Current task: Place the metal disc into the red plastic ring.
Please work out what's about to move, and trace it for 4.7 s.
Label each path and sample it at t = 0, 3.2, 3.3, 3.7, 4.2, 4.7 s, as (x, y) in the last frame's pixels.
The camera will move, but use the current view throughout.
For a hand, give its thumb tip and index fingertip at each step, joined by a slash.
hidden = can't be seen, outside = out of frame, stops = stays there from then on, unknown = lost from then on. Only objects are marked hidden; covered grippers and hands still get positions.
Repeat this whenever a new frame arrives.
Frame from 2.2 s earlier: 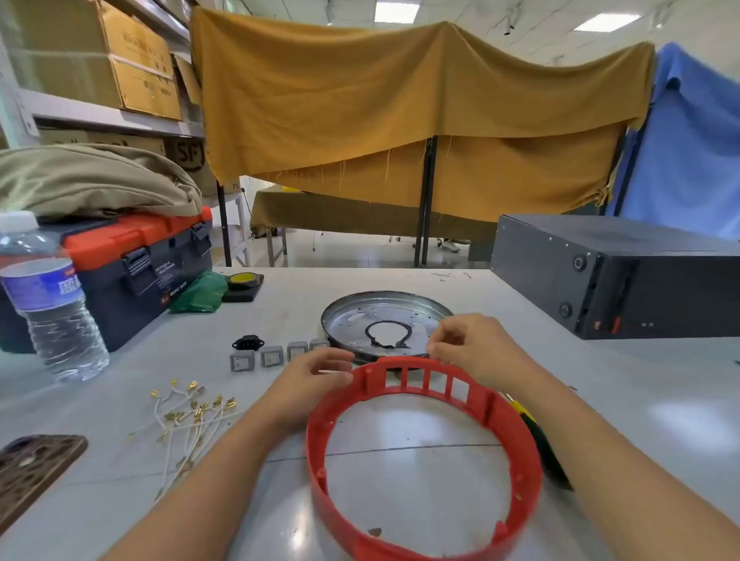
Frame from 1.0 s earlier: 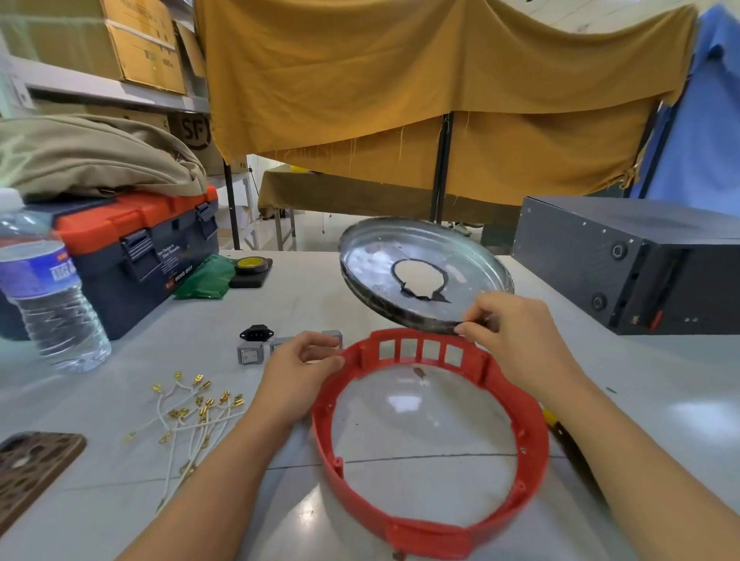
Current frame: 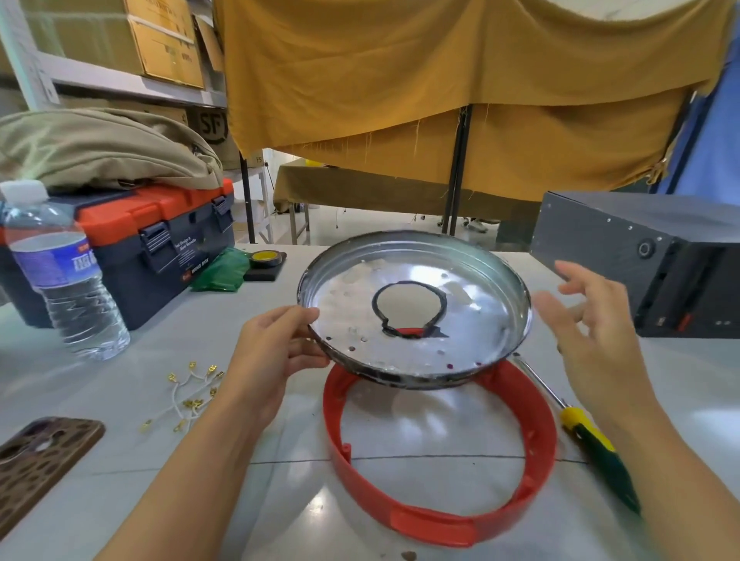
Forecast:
red plastic ring: (439, 445) hidden hidden hidden hidden (419, 354)
perforated metal disc: (413, 308) (437, 361) (437, 360) (435, 361) (429, 359) (426, 365)
right hand: (531, 286)/(540, 265) (551, 294)/(526, 285) (549, 295)/(526, 285) (548, 295)/(523, 282) (539, 308)/(517, 316) (535, 317)/(524, 334)

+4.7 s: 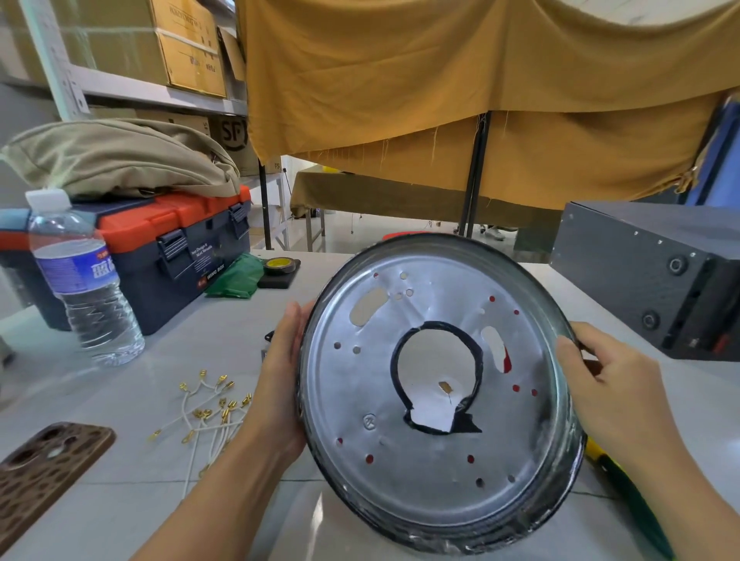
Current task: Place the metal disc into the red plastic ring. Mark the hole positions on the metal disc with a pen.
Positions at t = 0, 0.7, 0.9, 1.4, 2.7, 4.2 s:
red plastic ring: (432, 376) hidden hidden hidden (435, 486) (444, 509)
perforated metal disc: (439, 387) (438, 374) (438, 374) (439, 381) (446, 428) (459, 442)
left hand: (303, 302)/(353, 303) (299, 305)/(360, 310) (297, 304)/(361, 313) (305, 305)/(361, 312) (325, 349)/(360, 366) (356, 386)/(366, 386)
right hand: (557, 339)/(544, 355) (563, 333)/(553, 357) (565, 332)/(555, 356) (563, 335)/(549, 355) (530, 379)/(536, 388) (408, 465)/(426, 464)

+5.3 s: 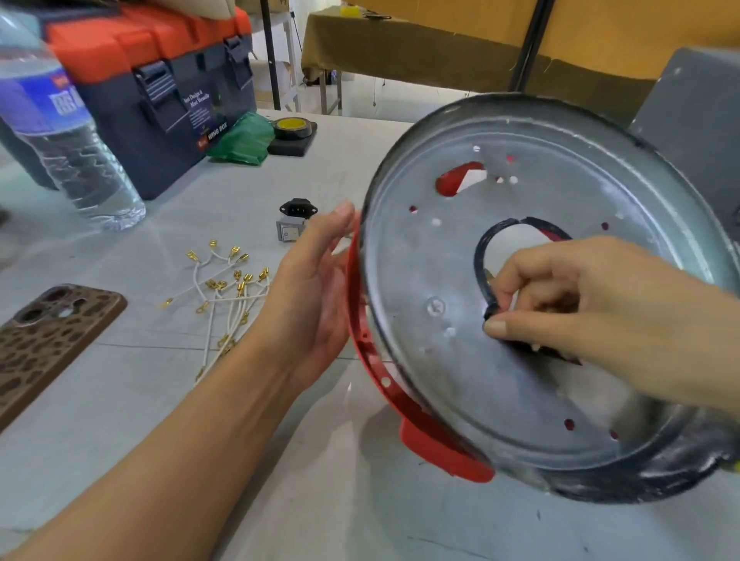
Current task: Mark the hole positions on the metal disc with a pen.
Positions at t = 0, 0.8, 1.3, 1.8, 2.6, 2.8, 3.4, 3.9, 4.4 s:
red plastic ring: (480, 341) (486, 318) (486, 322) (496, 403) (495, 419) (500, 417) (492, 407) stops
perforated metal disc: (549, 295) (521, 307) (518, 308) (525, 344) (519, 352) (522, 351) (514, 345) stops
left hand: (361, 210)/(403, 217) (356, 223)/(389, 263) (352, 199)/(422, 214) (380, 242)/(401, 292) (371, 259)/(400, 294) (369, 258)/(394, 289) (284, 286)/(293, 284) (296, 328)/(290, 324) (322, 281)/(320, 277)
right hand: (480, 327)/(499, 323) (444, 340)/(472, 340) (442, 335)/(478, 336) (452, 360)/(489, 359) (444, 366)/(461, 360) (444, 361)/(461, 360) (491, 296)/(478, 317) (520, 295)/(506, 314) (702, 279)/(699, 279)

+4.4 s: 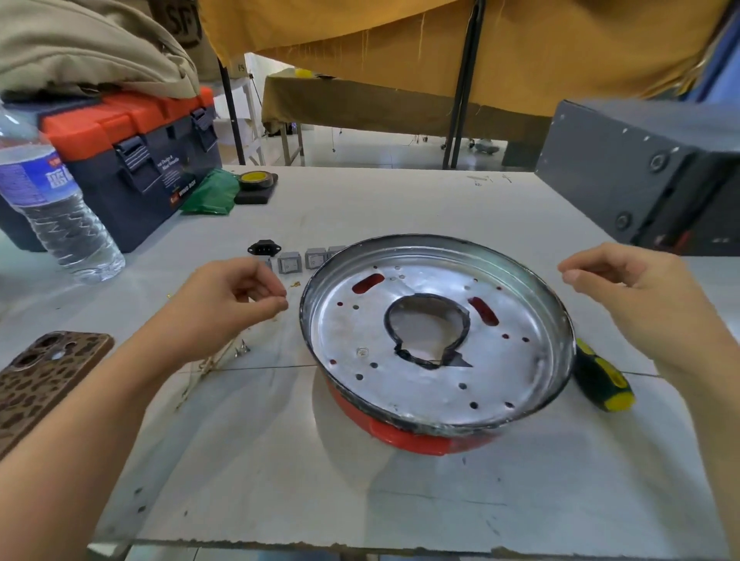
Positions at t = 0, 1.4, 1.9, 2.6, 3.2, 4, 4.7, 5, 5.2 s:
silver pen-style screwdriver: hidden (608, 348) (606, 344) (574, 266) (474, 232) (459, 254) (399, 267) (368, 299) (364, 305)
small silver screw: hidden hidden hidden (372, 283) (346, 337) (339, 365) stops
left hand: (286, 302)/(284, 299) (348, 269)/(356, 264) (351, 264)/(362, 260) (368, 283)/(377, 283) (348, 341)/(353, 340) (339, 362)/(346, 361) (335, 352)/(348, 355) (342, 358)/(346, 352) (341, 360)/(338, 352)
right hand: (561, 270)/(554, 270) (577, 313)/(569, 314) (578, 308)/(575, 313) (556, 237)/(538, 232) (449, 232)/(423, 248) (437, 252)/(408, 279) (370, 281)/(375, 292) (350, 318)/(350, 322) (349, 323)/(352, 320)

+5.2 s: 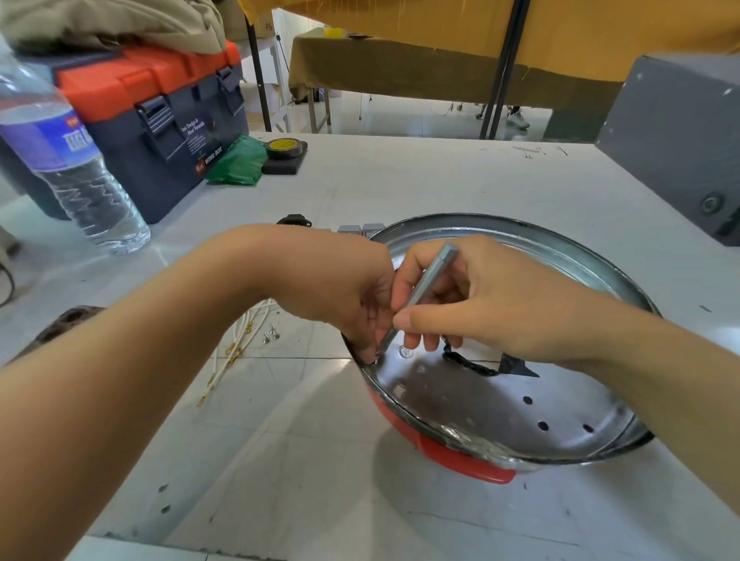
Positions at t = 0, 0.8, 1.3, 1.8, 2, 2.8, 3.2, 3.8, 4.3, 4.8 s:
silver pen-style screwdriver: (415, 300) (407, 299) (396, 303) (394, 303) (391, 307) (389, 305) (386, 305) stops
left hand: (381, 359)/(379, 351) (378, 349)/(386, 346) (374, 266)/(360, 232) (370, 281)/(383, 281) (372, 270)/(384, 279) (364, 268)/(388, 274) stops
right hand: (396, 320)/(399, 316) (392, 322)/(389, 322) (385, 303)/(388, 306) (378, 303)/(381, 306) (366, 314)/(378, 319) (367, 320)/(377, 315) (342, 316)/(382, 310) (339, 315)/(386, 304) (330, 303)/(399, 291) (326, 301)/(396, 290)

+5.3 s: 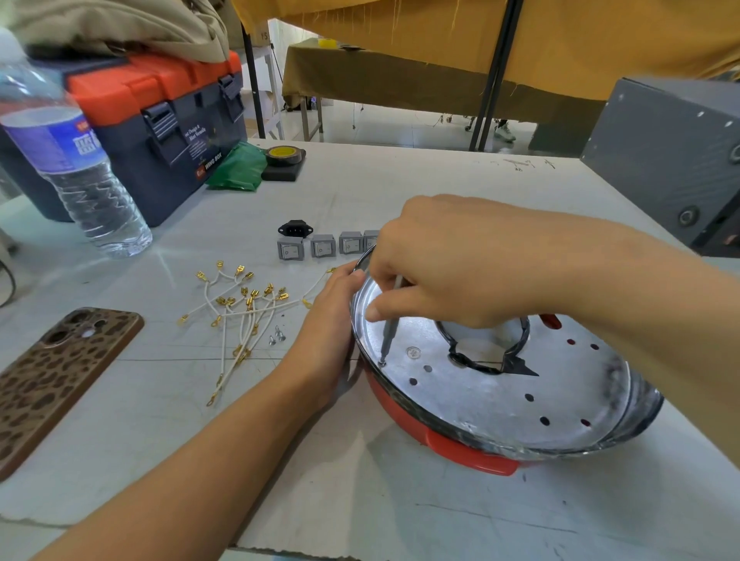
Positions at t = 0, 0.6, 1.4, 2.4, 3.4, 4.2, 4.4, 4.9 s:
silver pen-style screwdriver: (395, 307) (393, 307) (396, 308) (395, 308) (485, 289) (545, 348) (554, 308) (556, 283)
small silver screw: hidden hidden hidden hidden hidden hidden (354, 276) (487, 299)
left hand: (371, 274)/(392, 278) (376, 269)/(394, 278) (372, 273)/(390, 278) (366, 272)/(386, 279) (301, 274)/(321, 270) (294, 312)/(298, 318) (349, 278)/(353, 278) (487, 301)/(476, 286)
right hand: (350, 308)/(406, 300) (358, 315)/(400, 309) (377, 316)/(410, 318) (371, 318)/(406, 315) (455, 298)/(449, 328) (504, 366)/(482, 359) (498, 316)/(489, 322) (493, 300)/(488, 298)

